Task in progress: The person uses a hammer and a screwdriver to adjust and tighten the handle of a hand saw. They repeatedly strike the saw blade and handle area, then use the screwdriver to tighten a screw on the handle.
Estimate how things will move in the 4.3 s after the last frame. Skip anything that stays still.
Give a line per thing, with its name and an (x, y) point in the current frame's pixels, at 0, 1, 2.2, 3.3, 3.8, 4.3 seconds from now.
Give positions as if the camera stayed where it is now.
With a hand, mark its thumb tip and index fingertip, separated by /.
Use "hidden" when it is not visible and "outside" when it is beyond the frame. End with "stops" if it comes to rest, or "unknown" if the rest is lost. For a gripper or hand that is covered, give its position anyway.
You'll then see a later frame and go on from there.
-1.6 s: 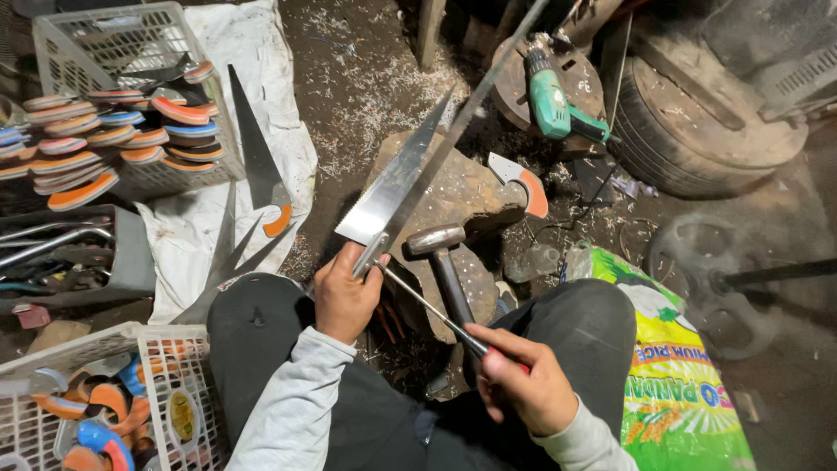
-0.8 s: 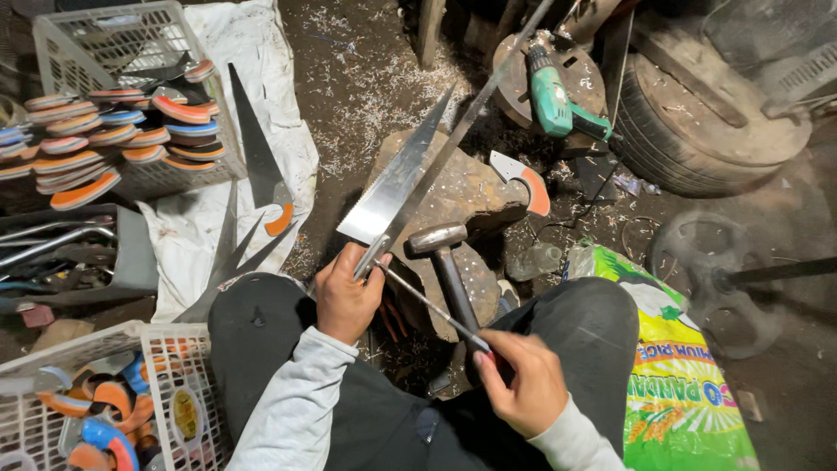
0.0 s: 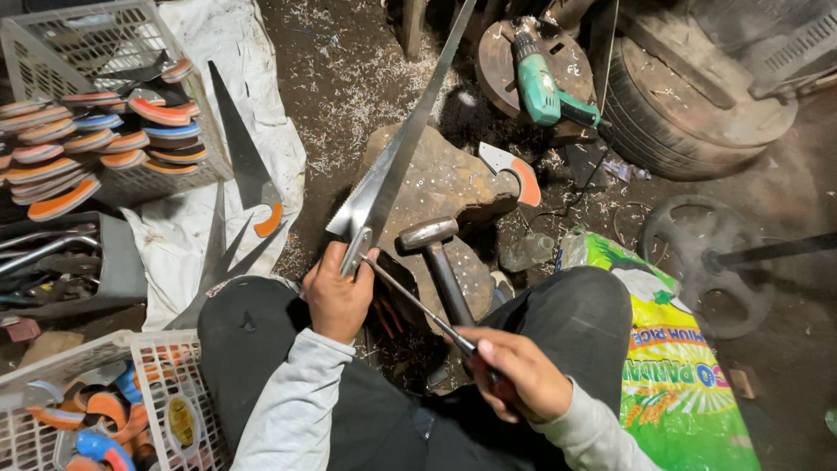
hand saw with orange and grey handle: (403, 154) (414, 179) (380, 157) (411, 156) (415, 155) (399, 155)
screwdriver with red and black handle: (445, 327) (386, 260) (432, 318) (449, 316) (446, 310) (455, 308)
left hand: (374, 252)/(358, 259) (361, 264)/(390, 265) (373, 250)/(356, 259) stops
right hand: (484, 351)/(454, 339) (399, 279)/(412, 275) (449, 351)/(441, 312) (487, 337)/(471, 304) (473, 336)/(484, 325) (476, 337)/(481, 310)

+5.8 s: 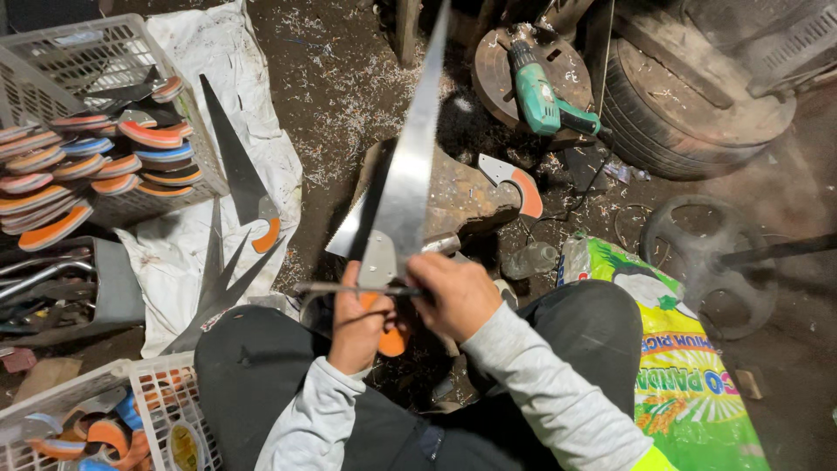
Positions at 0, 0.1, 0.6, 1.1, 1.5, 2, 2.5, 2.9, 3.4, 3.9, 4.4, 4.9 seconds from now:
hand saw with orange and grey handle: (408, 183) (371, 189) (337, 178) (338, 176) (361, 168) (471, 213) (364, 173) (433, 231) (419, 226) (428, 232) stops
screwdriver with red and black handle: (379, 290) (443, 234) (438, 172) (427, 179) (479, 153) (458, 222) (438, 286) (471, 300) (479, 303) (478, 290) (490, 275) (501, 273)
left hand: (388, 300)/(368, 259) (367, 285)/(356, 259) (333, 282)/(328, 273) (331, 287)/(326, 276) (344, 280)/(346, 281) (432, 326)/(411, 307) (369, 292)/(342, 279) (430, 310)/(414, 305) (427, 305)/(417, 293) (449, 333)/(444, 321) (430, 333)/(442, 339) (408, 287)/(411, 287)
right hand: (420, 290)/(419, 273) (438, 240)/(435, 228) (440, 196)/(447, 173) (421, 202)/(426, 195) (464, 186)/(472, 185) (527, 283)/(528, 284) (461, 316)/(446, 284) (477, 328)/(478, 307) (480, 328)/(480, 314) (479, 322)/(483, 303) (487, 310)/(492, 305) (498, 303)/(505, 298)

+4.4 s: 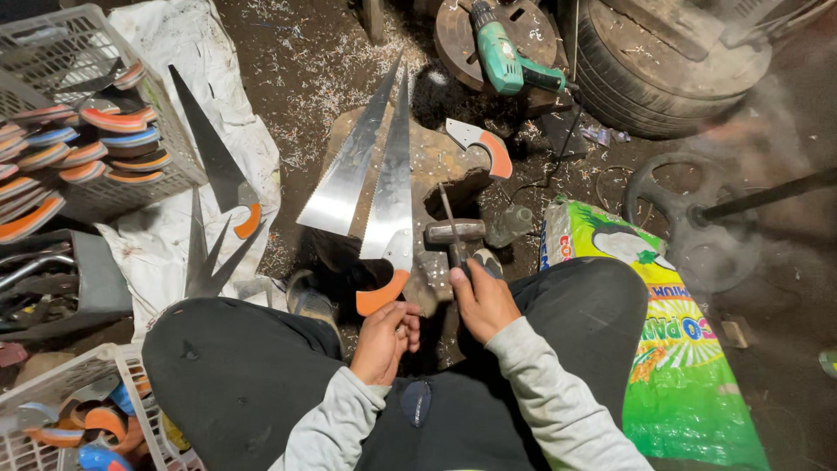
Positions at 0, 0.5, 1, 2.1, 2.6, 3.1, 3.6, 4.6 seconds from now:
hand saw with orange and grey handle: (390, 203) (391, 203) (396, 199) (399, 196) (397, 197) (400, 193) (396, 198) (406, 210)
screwdriver with red and black handle: (456, 242) (470, 239) (470, 235) (481, 197) (487, 195) (511, 207) (450, 135) (465, 152)
left hand: (403, 305)/(416, 311) (377, 262)/(381, 261) (381, 246)/(388, 239) (395, 255)/(396, 247) (392, 255)/(388, 251) (405, 283)/(382, 282) (407, 299)/(390, 290) (399, 304)/(389, 295)
right hand: (454, 276)/(461, 271) (467, 269)/(476, 264) (466, 268)/(479, 268) (479, 237)/(474, 215) (483, 235)/(478, 213) (494, 239)/(504, 227) (458, 174)/(461, 146) (468, 264)/(484, 251)

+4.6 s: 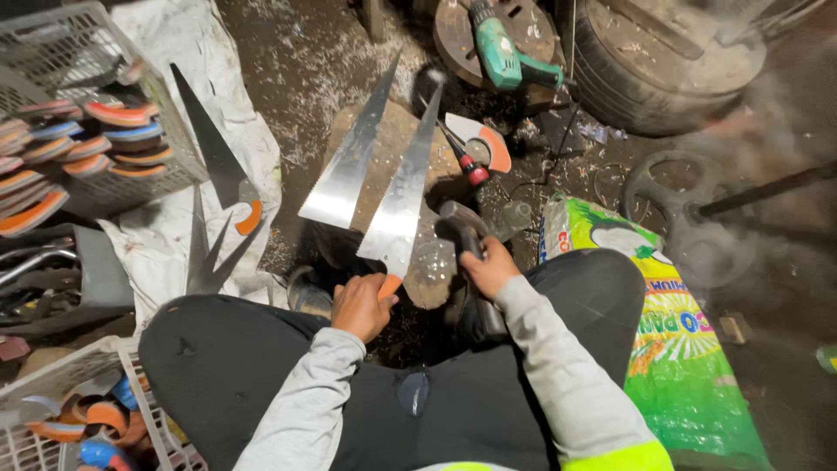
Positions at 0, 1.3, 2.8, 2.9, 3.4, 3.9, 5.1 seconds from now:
hand saw with orange and grey handle: (402, 203) (409, 207) (408, 205) (407, 205) (394, 189) (395, 189) (407, 179)
short steel sledge hammer: (468, 242) (450, 252) (441, 255) (439, 254) (428, 264) (427, 261) (385, 217)
left hand: (394, 297)/(385, 288) (394, 257)/(392, 273) (382, 292)/(376, 268) (382, 291)/(378, 267) (370, 271)/(368, 253) (364, 269)/(363, 254) (370, 269)/(370, 258)
right hand: (463, 257)/(479, 245) (450, 273)/(460, 262) (441, 276)/(450, 263) (441, 278)/(449, 265) (431, 281)/(441, 270) (429, 280)/(441, 273) (386, 234)/(403, 221)

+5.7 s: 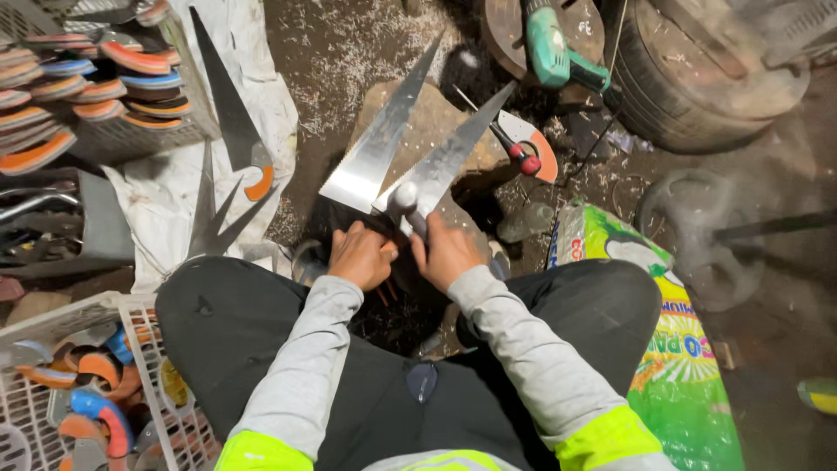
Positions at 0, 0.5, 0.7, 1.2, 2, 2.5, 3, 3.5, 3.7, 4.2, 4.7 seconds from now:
hand saw with orange and grey handle: (438, 167) (431, 178) (429, 181) (432, 174) (364, 127) (372, 146) (406, 135) (423, 144) (425, 145) (418, 146) (430, 150)
short steel sledge hammer: (412, 213) (479, 236) (471, 253) (464, 261) (487, 300) stops
left hand: (392, 256)/(385, 259) (398, 257)/(394, 213) (400, 255)/(398, 216) (396, 235)/(406, 199) (307, 219)/(311, 194) (323, 234)/(331, 221) (352, 244)/(354, 230) (372, 248)/(359, 235) (371, 249)/(358, 235) (372, 248)/(360, 235) (354, 225)/(375, 253)
right hand: (415, 239)/(432, 227) (470, 256)/(486, 245) (465, 272)/(482, 264) (461, 281)/(477, 262) (460, 180)/(462, 171) (449, 161)/(452, 158) (386, 246)/(387, 233) (391, 250)/(390, 235) (390, 245)/(391, 232) (385, 249)/(392, 244) (384, 244)/(401, 250)

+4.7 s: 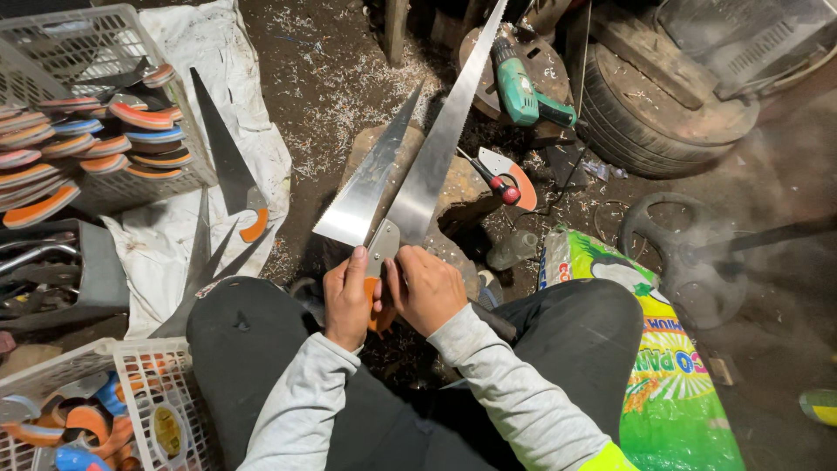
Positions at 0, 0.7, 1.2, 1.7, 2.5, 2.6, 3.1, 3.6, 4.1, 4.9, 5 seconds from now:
hand saw with orange and grey handle: (426, 177) (427, 176) (391, 176) (371, 168) (350, 159) (353, 158) (388, 153) (392, 157) (393, 151) (430, 162) (419, 160)
screwdriver with red and black handle: (488, 175) (488, 175) (488, 175) (484, 173) (428, 315) (428, 316) (434, 320) (433, 314) (447, 297) (451, 324) (449, 318)
left hand: (358, 249)/(379, 275) (365, 252)/(379, 281) (378, 257)/(379, 261) (374, 260)/(364, 263) (352, 242)/(341, 245) (352, 243)/(342, 248) (361, 249)/(346, 242) (361, 252)/(351, 243) (368, 254)/(352, 249) (374, 263)/(362, 260) (375, 264)/(361, 264)
right hand: (387, 264)/(404, 269) (389, 257)/(405, 269) (501, 189)/(507, 188) (494, 193)/(504, 183) (446, 343)/(438, 312) (448, 344)/(438, 311) (464, 351)/(453, 321) (465, 349)/(453, 318) (491, 333)/(500, 314) (476, 356)/(485, 351) (478, 356)/(494, 344)

